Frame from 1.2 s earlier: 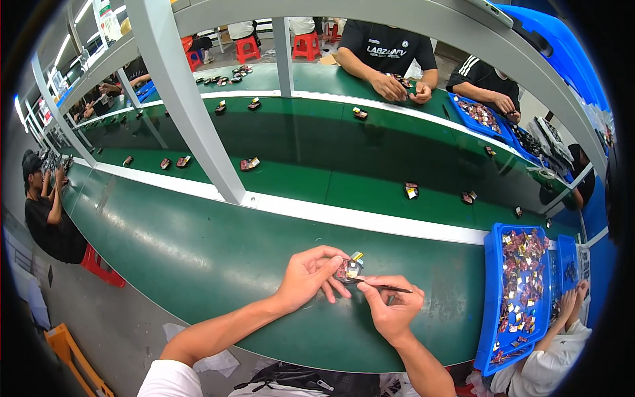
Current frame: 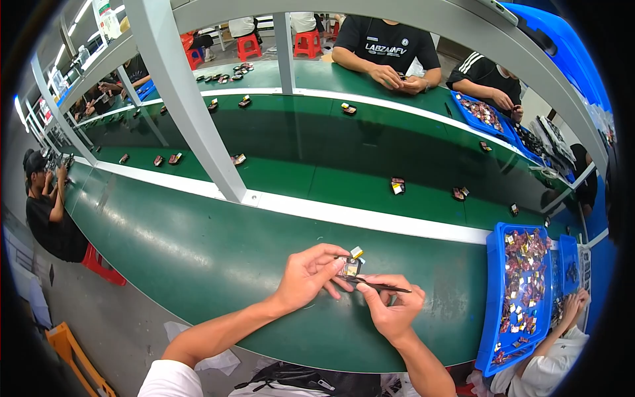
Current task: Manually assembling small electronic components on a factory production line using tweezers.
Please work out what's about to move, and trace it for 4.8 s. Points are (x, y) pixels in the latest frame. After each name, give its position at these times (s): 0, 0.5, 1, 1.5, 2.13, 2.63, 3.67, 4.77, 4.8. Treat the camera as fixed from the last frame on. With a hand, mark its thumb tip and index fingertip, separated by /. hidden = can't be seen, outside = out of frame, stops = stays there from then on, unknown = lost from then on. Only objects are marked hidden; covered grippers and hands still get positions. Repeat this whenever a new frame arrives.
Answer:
black tweezers: (378, 285) (372, 291) (364, 290) (382, 279) (374, 277) (378, 280) (379, 274) stops
small black electronic module with yellow-taped battery: (351, 267) (353, 269) (358, 276) (328, 193) (262, 167) stops
small black electronic module with yellow-taped battery: (398, 186) (398, 186) (398, 186) (398, 186) (378, 186) (374, 205) (346, 270) (359, 270) (358, 270)
left hand: (340, 262)/(348, 253) (342, 264)/(350, 257) (347, 270)/(350, 259) (316, 185)/(315, 182) (367, 175)/(367, 172) (347, 187)/(339, 185) (341, 266)/(341, 257) stops
right hand: (363, 282)/(370, 280) (359, 287)/(364, 286) (356, 289)/(356, 292) (370, 273)/(378, 272) (365, 275)/(371, 273) stops

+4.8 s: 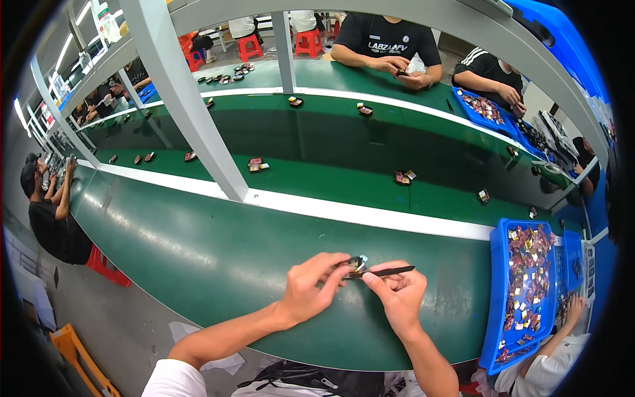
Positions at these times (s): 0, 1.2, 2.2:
black tweezers: (384, 272) (385, 282) (376, 286)
right hand: (368, 275)/(373, 268) (366, 280)/(373, 278) (360, 286)/(368, 282)

